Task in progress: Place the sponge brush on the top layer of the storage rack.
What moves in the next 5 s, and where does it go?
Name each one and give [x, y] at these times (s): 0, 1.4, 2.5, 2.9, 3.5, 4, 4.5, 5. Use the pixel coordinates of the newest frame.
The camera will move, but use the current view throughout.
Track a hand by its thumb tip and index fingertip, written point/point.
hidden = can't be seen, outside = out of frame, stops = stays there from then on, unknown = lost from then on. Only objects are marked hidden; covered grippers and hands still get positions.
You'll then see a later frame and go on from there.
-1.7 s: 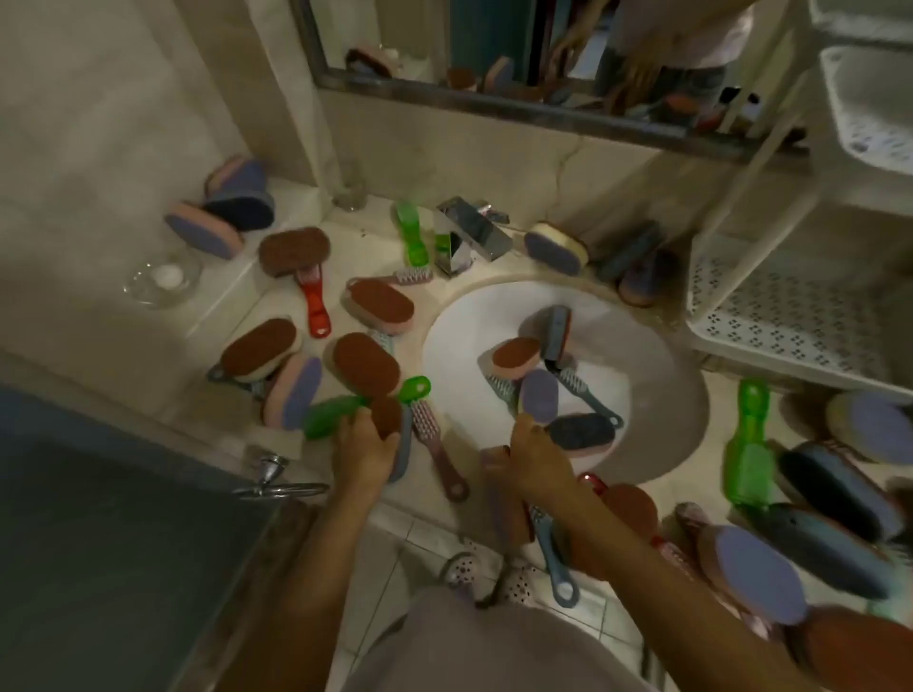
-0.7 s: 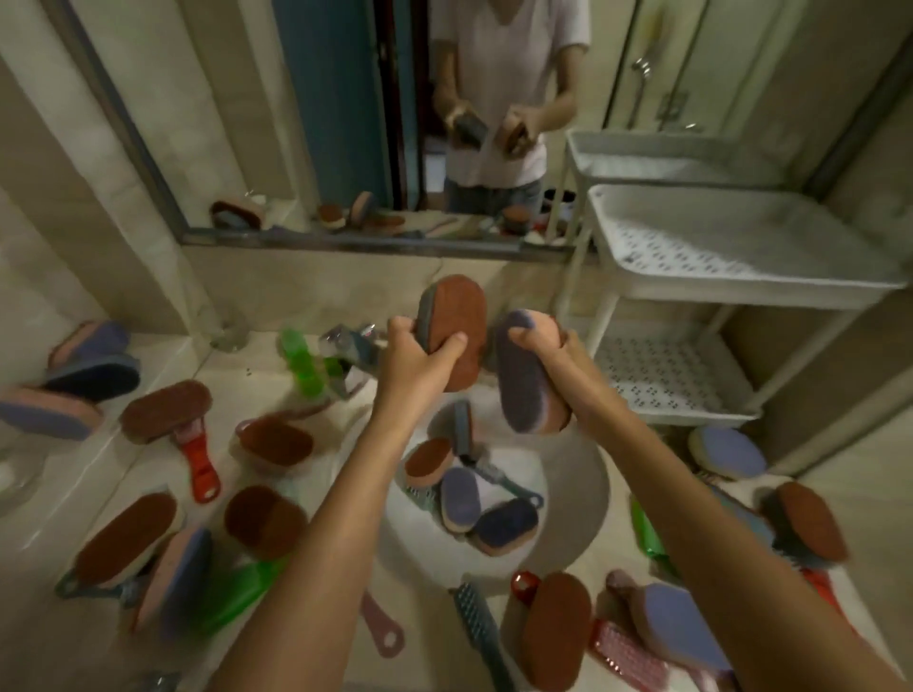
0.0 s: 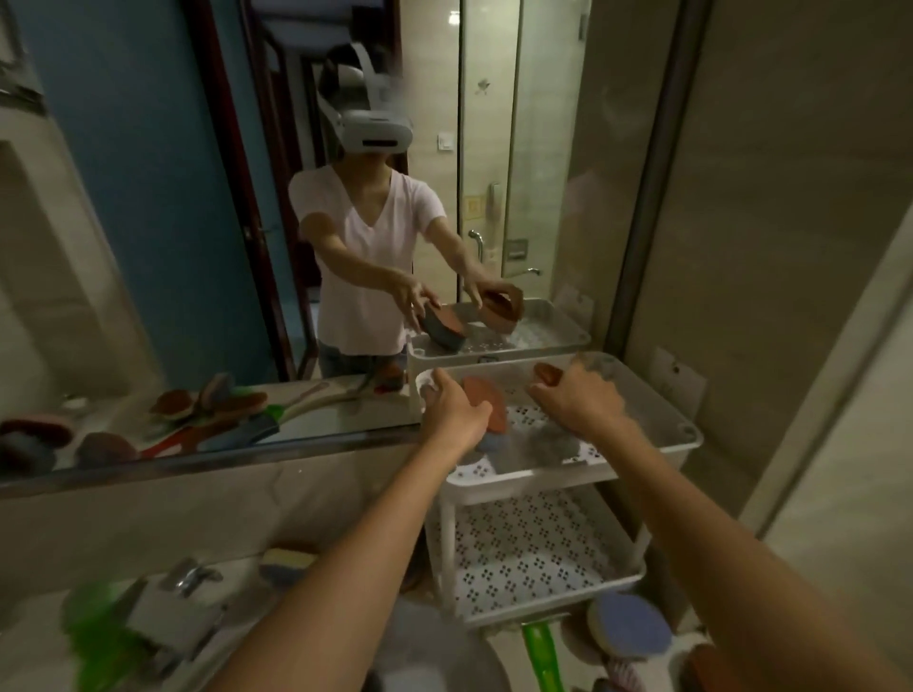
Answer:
blue sponge with brown pad: [482, 410] [463, 396] [463, 422] stops
pink sponge with brown pad: [551, 382] [507, 393] [510, 403] stops
blue sponge with brown pad: outside outside outside outside outside outside [508, 465] [498, 360]
pink sponge with brown pad: outside outside outside outside outside outside [585, 466] [574, 399]
left hand: [481, 399]/[440, 367] [489, 421]/[474, 384] [315, 594]/[324, 577] outside outside outside [491, 446]/[492, 444] [490, 348]/[487, 356]
right hand: [531, 380]/[573, 362] [497, 420]/[500, 381] [385, 638]/[372, 619] outside outside outside [584, 437]/[593, 446] [600, 371]/[588, 386]

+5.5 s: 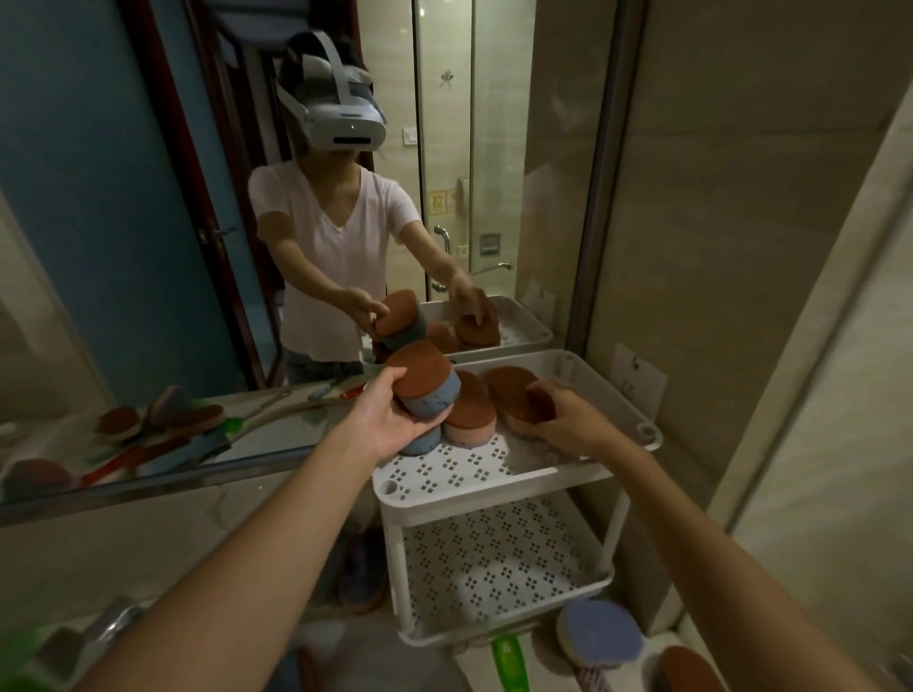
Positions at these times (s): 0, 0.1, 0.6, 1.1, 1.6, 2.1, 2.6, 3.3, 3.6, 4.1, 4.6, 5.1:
blue sponge with brown pad: [422, 378] [423, 379] [480, 355] [551, 368] [553, 381] [550, 376] [558, 379] stops
blue sponge with brown pad: hidden hidden hidden hidden hidden hidden hidden outside outside outside outside [472, 465]
blue sponge with brown pad: outside outside outside outside outside outside outside outside outside outside outside [587, 508]
left hand: [414, 367]/[425, 373] [414, 367]/[424, 373] [487, 350]/[484, 351] [538, 407]/[529, 373] [518, 417]/[517, 378] [526, 407]/[513, 357] [501, 580]/[503, 581] outside outside outside outside [463, 441]/[459, 400]
right hand: [511, 423]/[521, 383] [499, 417]/[513, 380] [506, 412]/[508, 361] [558, 383]/[556, 346] [550, 403]/[544, 367] [550, 401]/[547, 382] [569, 658]/[555, 621] outside outside outside outside [571, 540]/[616, 487]

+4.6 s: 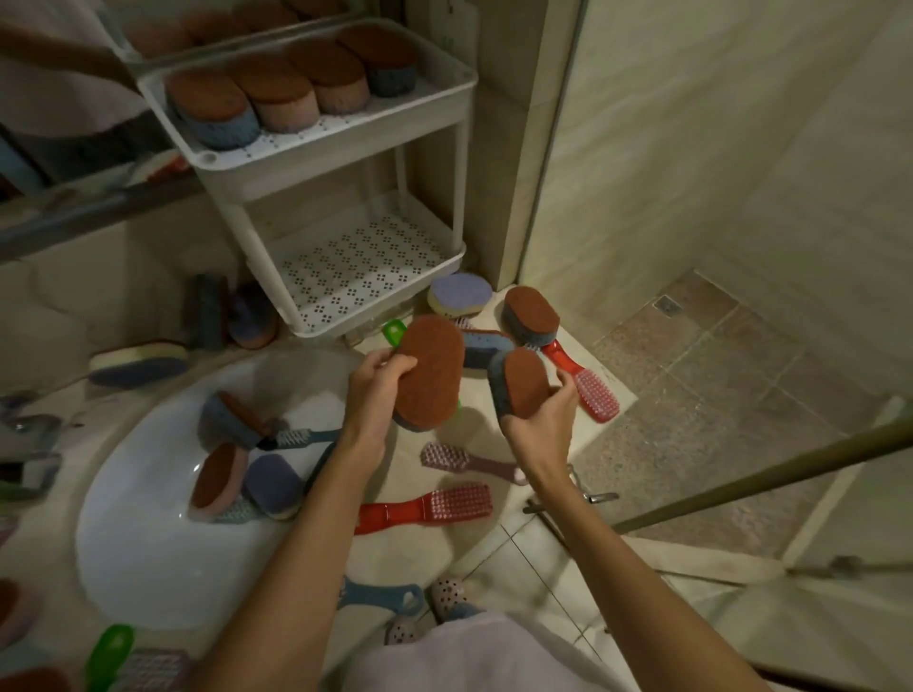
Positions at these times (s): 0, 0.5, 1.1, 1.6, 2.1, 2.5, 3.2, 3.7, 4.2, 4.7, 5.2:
blue sponge with brown pad: [427, 372] [277, 86] [304, 131] [305, 122] [291, 125] stops
blue sponge with brown pad: [519, 387] [397, 102] [389, 37] [384, 84] [381, 83] [407, 79] stops
blue sponge with brown pad: [485, 350] [485, 350] [485, 350] [485, 350] [485, 350] [469, 346] [434, 359] [433, 363] [412, 256] [181, 36] [205, 75]
blue sponge with brown pad: [529, 315] [529, 315] [529, 315] [529, 315] [529, 315] [529, 315] [529, 315] [521, 316] [491, 237] [334, 53] [275, 38]
left hand: [410, 353]/[415, 350] [256, 58]/[235, 9] [277, 100]/[295, 102] [280, 111]/[283, 94] [267, 104]/[264, 52] [390, 375]/[388, 348] [432, 344]/[417, 346] [430, 346]/[408, 349] [401, 224]/[382, 206] outside [155, 19]/[152, 44]
right hand: [499, 410]/[554, 367] [397, 156]/[427, 94] [422, 59]/[408, 31] [416, 89]/[369, 80] [399, 129]/[380, 92] [478, 347]/[480, 302] [458, 387]/[460, 364] [522, 326]/[543, 301] [489, 269]/[513, 251] [323, 66]/[352, 19] [253, 28]/outside

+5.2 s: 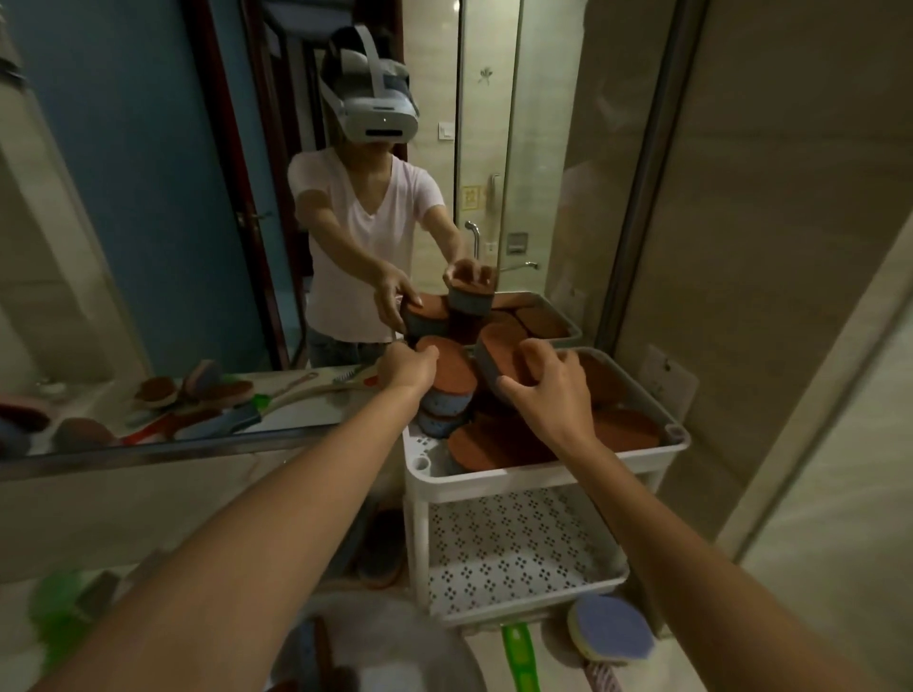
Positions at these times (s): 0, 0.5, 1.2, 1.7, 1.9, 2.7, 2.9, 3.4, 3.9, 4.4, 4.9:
blue sponge with brown pad: [506, 358] [503, 363] [496, 363] [492, 363] [502, 380] stops
yellow sponge with brown pad: [611, 628] [611, 628] [611, 628] [611, 628] [611, 628] [609, 628] [615, 623] outside outside outside outside
left hand: [431, 344]/[420, 351] [427, 347]/[415, 354] [437, 357]/[436, 338] [439, 342]/[424, 327] [433, 362]/[436, 347] outside outside outside/[485, 634] outside outside outside
right hand: [498, 371]/[521, 335] [494, 376]/[515, 337] [480, 369]/[491, 339] [493, 365]/[491, 349] [525, 419]/[521, 410] [585, 651]/[601, 607] [596, 647]/[600, 606] [534, 657]/[530, 628] outside outside outside

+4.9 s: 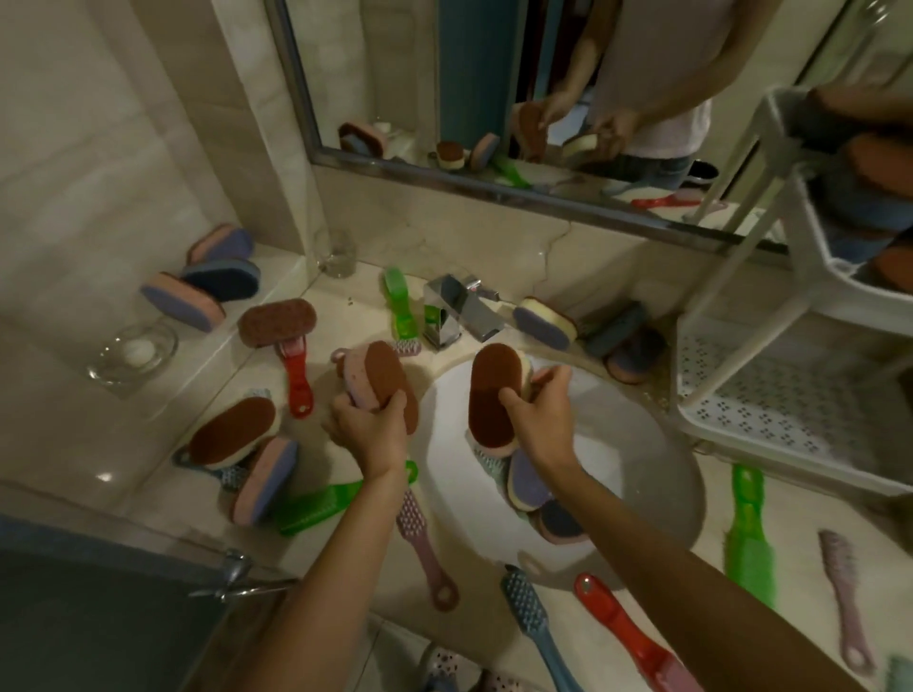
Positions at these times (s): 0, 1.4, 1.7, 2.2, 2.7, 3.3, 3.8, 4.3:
yellow sponge with brown pad: [496, 397] outside outside outside outside outside outside outside
pink sponge with brown pad: [381, 387] outside outside outside outside outside outside outside
left hand: [401, 392]/[357, 385] outside outside outside outside outside outside [571, 239]/[575, 236]
right hand: [506, 388]/[531, 378] outside outside outside outside outside outside [648, 266]/[622, 249]

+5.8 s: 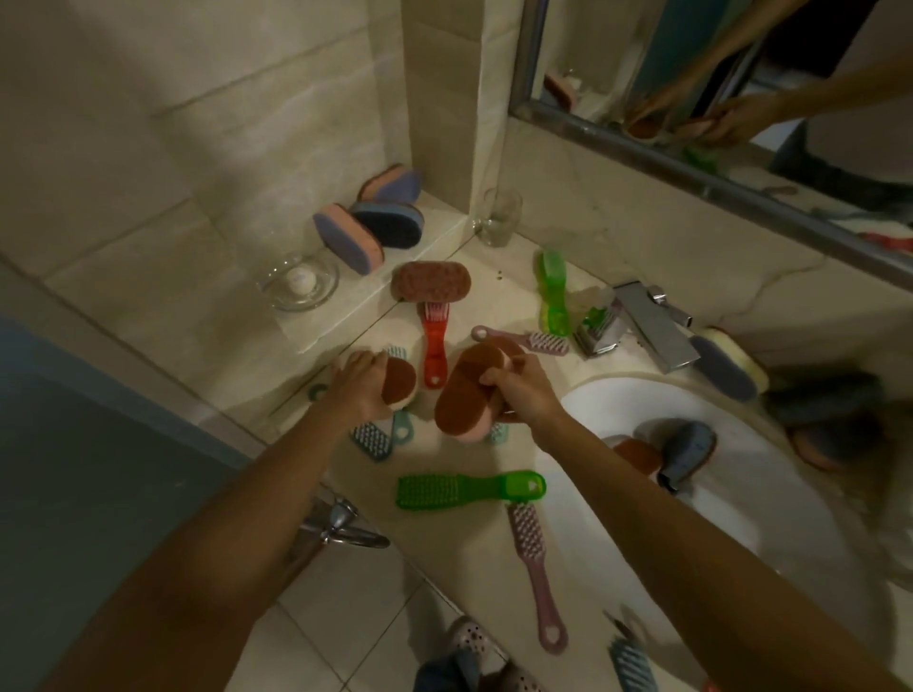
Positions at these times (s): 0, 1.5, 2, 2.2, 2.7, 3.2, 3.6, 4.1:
pink sponge with brown pad: [472, 391] hidden outside outside outside outside hidden hidden
yellow sponge with brown pad: [382, 381] outside outside outside outside outside outside hidden
left hand: [391, 410]/[384, 350] outside outside outside outside outside outside [489, 429]/[493, 427]
right hand: [481, 374]/[500, 361] outside outside outside outside outside outside [558, 447]/[556, 421]

